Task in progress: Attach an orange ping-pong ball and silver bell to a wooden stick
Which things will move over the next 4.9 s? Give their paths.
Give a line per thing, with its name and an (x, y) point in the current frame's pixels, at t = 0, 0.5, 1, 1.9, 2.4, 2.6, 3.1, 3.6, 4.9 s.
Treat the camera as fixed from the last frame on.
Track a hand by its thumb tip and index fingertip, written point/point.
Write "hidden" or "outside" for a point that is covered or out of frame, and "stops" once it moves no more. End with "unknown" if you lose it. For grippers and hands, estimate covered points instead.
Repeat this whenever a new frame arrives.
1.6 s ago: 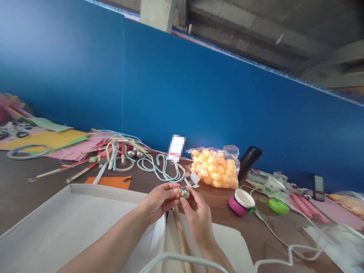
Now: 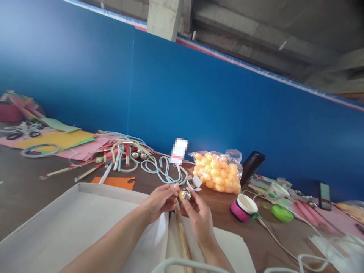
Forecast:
orange ball with silver metal cap: (185, 195) (183, 194) (171, 181) stops
small hammer with wooden handle: (183, 236) (183, 236) (185, 226) (189, 210) (189, 210) (193, 210) (194, 210) (190, 211) (189, 211)
left hand: (179, 186)/(179, 192) (181, 187)/(183, 192) (168, 177)/(169, 180) (168, 178)/(169, 177) (166, 177)/(169, 178) (166, 177)/(168, 177) (165, 176)/(169, 177) (167, 177)/(170, 174) (170, 178)/(169, 175)

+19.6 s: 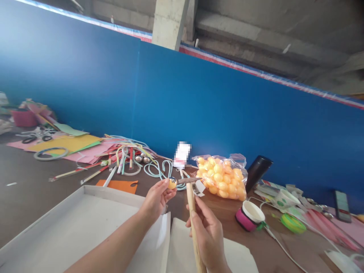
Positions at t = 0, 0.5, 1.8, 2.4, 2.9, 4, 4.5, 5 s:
orange ball with silver metal cap: (172, 184) (171, 182) (181, 198) (187, 202) (212, 196) (203, 196) (195, 198) (194, 198)
small hammer with wooden handle: (193, 218) (195, 218) (188, 243) stops
left hand: (169, 181)/(171, 182) (168, 180)/(171, 182) (178, 189)/(188, 194) (183, 193)/(187, 202) (193, 189)/(193, 193) (192, 196)/(190, 198) (187, 197)/(188, 194) (190, 200)/(193, 198)
right hand: (194, 210)/(195, 196) (193, 209)/(194, 195) (192, 206)/(191, 192) (193, 202)/(189, 197) (217, 196)/(215, 194) (205, 196)/(204, 193) (199, 199)/(197, 194) (200, 200)/(196, 191)

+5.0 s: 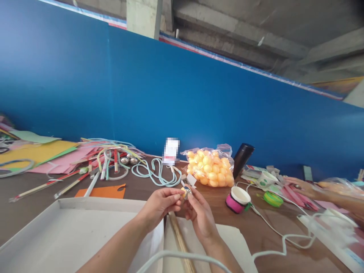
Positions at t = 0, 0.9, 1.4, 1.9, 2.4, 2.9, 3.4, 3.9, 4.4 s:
left hand: (181, 196)/(185, 193) (181, 195)/(183, 199) (181, 195)/(183, 197) (181, 194)/(179, 198) (181, 194)/(179, 200) (182, 196)/(181, 199) (182, 196)/(181, 199) (177, 192)/(177, 196) (177, 193)/(177, 197)
right hand: (191, 194)/(187, 186) (191, 193)/(185, 189) (190, 193)/(184, 191) (189, 193)/(184, 190) (187, 194)/(181, 192) (187, 194)/(181, 193) (186, 194)/(181, 194) (187, 195)/(183, 188) (185, 196)/(184, 187)

